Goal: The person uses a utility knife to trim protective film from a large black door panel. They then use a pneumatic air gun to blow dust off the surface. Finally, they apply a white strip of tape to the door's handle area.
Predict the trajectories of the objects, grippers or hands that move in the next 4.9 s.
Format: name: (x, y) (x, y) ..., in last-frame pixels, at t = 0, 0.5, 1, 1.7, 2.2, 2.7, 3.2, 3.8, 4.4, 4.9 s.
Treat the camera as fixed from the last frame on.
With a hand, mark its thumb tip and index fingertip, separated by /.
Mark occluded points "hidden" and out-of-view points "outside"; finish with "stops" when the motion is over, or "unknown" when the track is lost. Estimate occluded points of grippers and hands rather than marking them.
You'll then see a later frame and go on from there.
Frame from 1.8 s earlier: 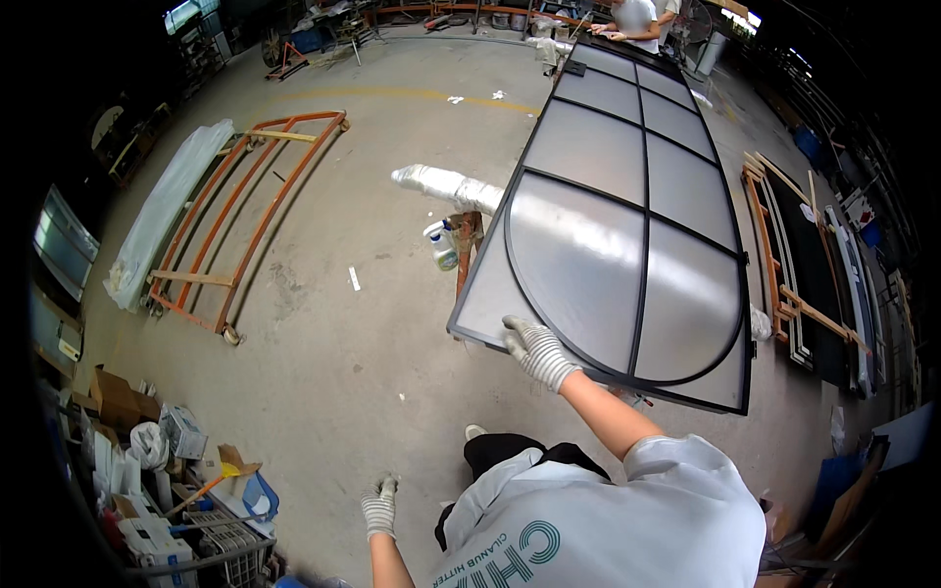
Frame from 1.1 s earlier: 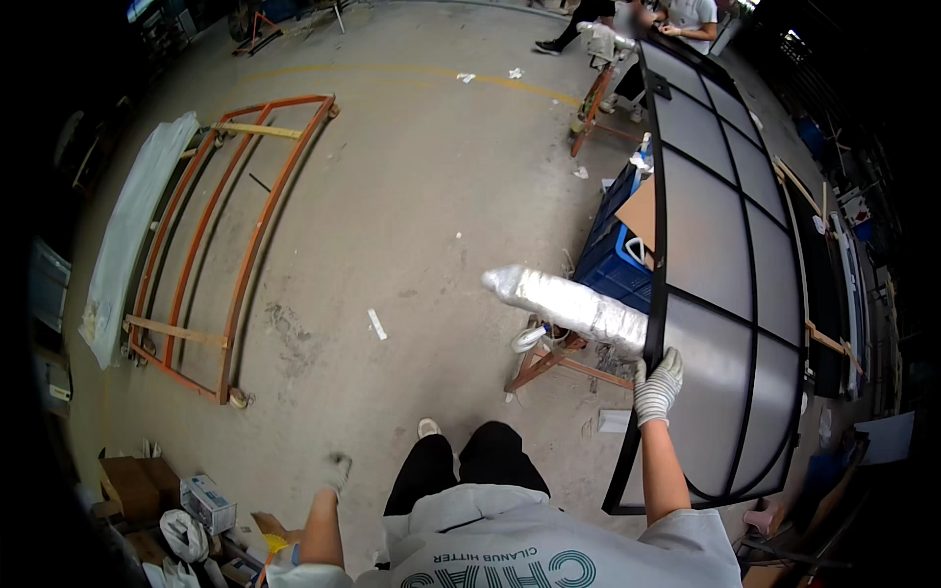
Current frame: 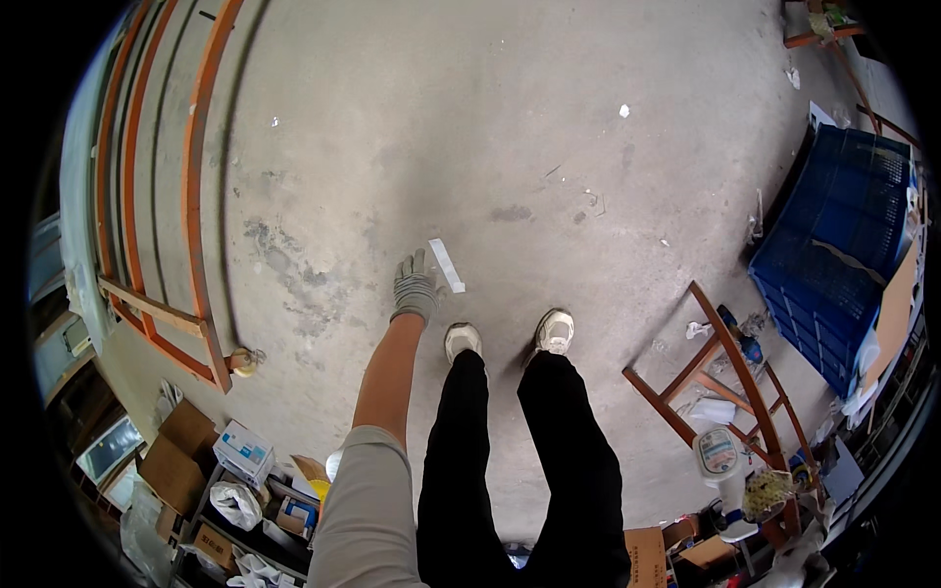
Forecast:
white tape strip: (447, 265) (445, 254) (455, 234) (564, 41) hidden hidden hidden hidden hidden hidden
left hand: (439, 291)/(432, 273) (435, 268)/(429, 240) (330, 479)/(326, 467) outside unknown
right hand: (827, 546)/(819, 528) (846, 527)/(837, 516) (812, 537)/(798, 532) (802, 536)/(791, 540) (808, 509)/(795, 510) unknown

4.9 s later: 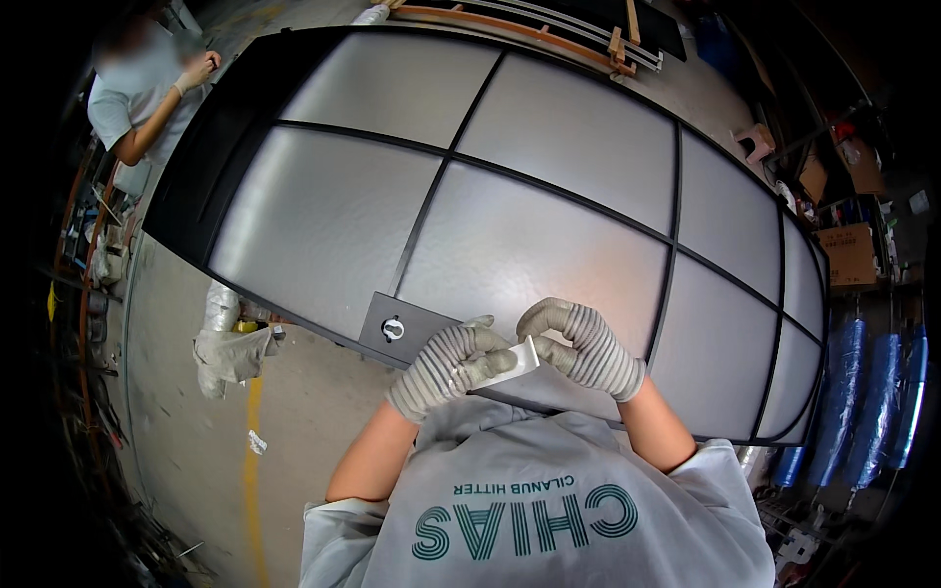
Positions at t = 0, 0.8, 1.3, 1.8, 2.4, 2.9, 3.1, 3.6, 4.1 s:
white tape strip: (515, 363) (518, 339) (519, 319) (532, 338) (486, 311) (497, 321) (503, 314) (510, 319) (519, 350)
left hand: (512, 364)/(508, 364) (494, 352)/(490, 346) (493, 318)/(448, 245) (489, 309)/(546, 321) (493, 313)/(505, 294) (497, 321)/(514, 306) (492, 315)/(505, 299) (488, 308)/(500, 296) (527, 379)/(529, 365)
right hand: (530, 354)/(529, 343) (561, 335)/(548, 318) (539, 342)/(548, 331) (554, 346)/(555, 336) (514, 334)/(530, 312) (535, 321)/(534, 324) (555, 308)/(540, 316) (611, 284)/(576, 292) (568, 298)/(534, 273)

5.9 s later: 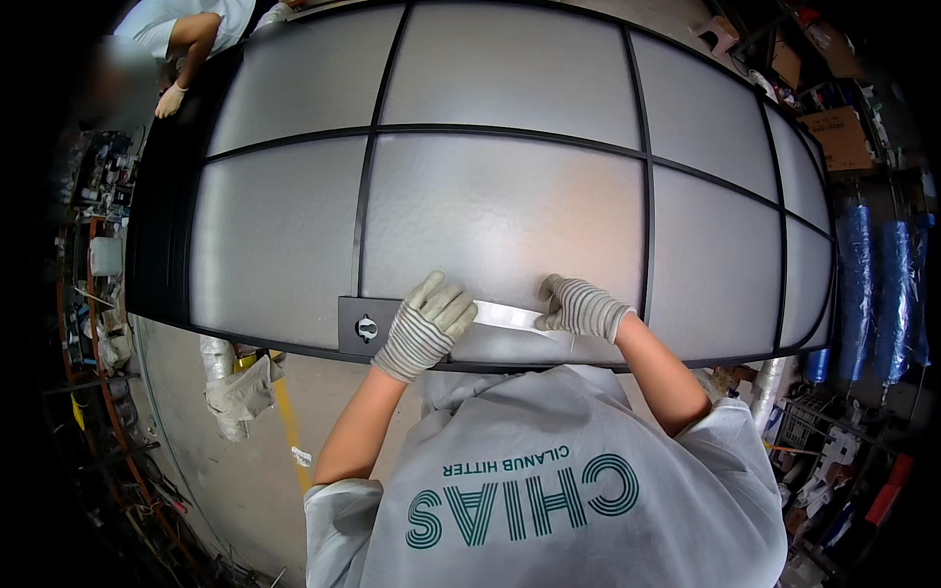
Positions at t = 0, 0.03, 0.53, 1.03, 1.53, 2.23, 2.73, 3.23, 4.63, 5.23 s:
white tape strip: (509, 316) (514, 318) (514, 316) (493, 312) (483, 311) (514, 318) stops
left hand: (461, 320)/(473, 309) (465, 323)/(476, 313) (465, 316)/(472, 308) (416, 316)/(411, 286) (422, 438)/(402, 426) (328, 436)/(318, 429) (332, 406)/(329, 397) (324, 411)/(323, 404) (311, 462)/(311, 456) (258, 464)/(259, 457)
right hand: (542, 326)/(547, 300) (545, 327)/(552, 300) (556, 327)/(569, 292) (539, 350)/(518, 303) (511, 330)/(493, 300) (380, 429)/(385, 424) (417, 436)/(425, 433) (447, 341)/(455, 348) (287, 320)/(294, 304) (263, 288)/(277, 279)

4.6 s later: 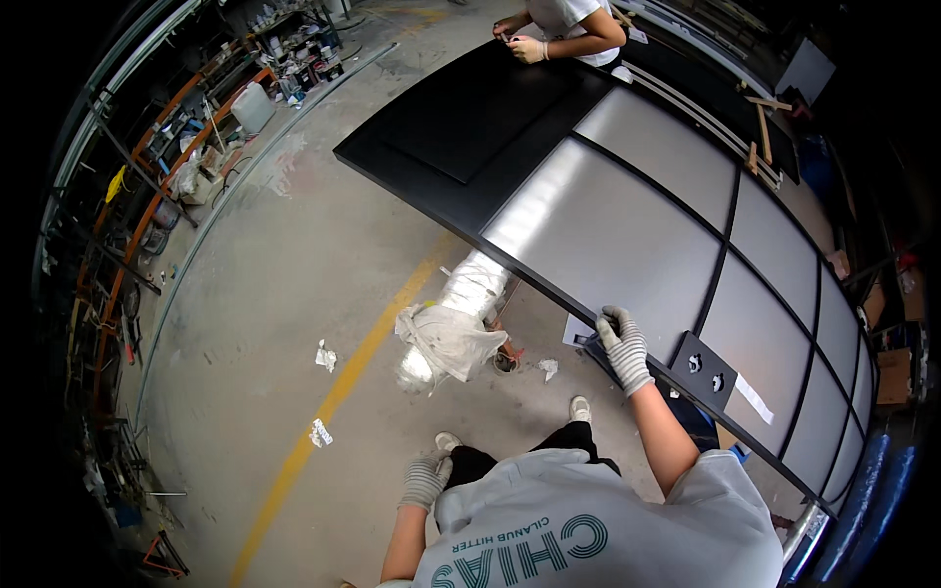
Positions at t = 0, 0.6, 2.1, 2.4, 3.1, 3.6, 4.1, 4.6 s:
left hand: (448, 460)/(447, 454) (346, 421)/(350, 415) (300, 181)/(304, 184) (329, 153)/(335, 155) (359, 133)/(366, 138) (393, 116)/(399, 121) (419, 85)/(423, 91) (479, 56)/(499, 52)
right hand: (606, 318)/(608, 311) (569, 275)/(575, 278) (370, 144)/(388, 138) (375, 137)/(391, 128) (376, 128)/(385, 129) (382, 125)/(385, 128) (442, 81)/(450, 82) (433, 87)/(435, 86)

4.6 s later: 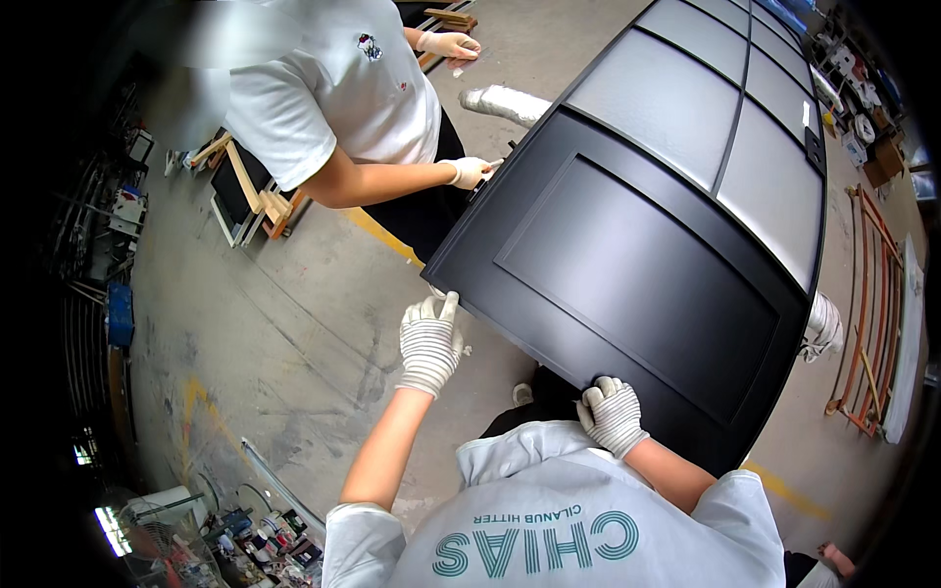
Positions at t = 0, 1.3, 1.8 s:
left hand: (456, 336)/(453, 297) (406, 391)/(403, 382) (452, 312)/(454, 296)
right hand: (582, 405)/(590, 401) (425, 317)/(433, 300) (621, 388)/(618, 403)

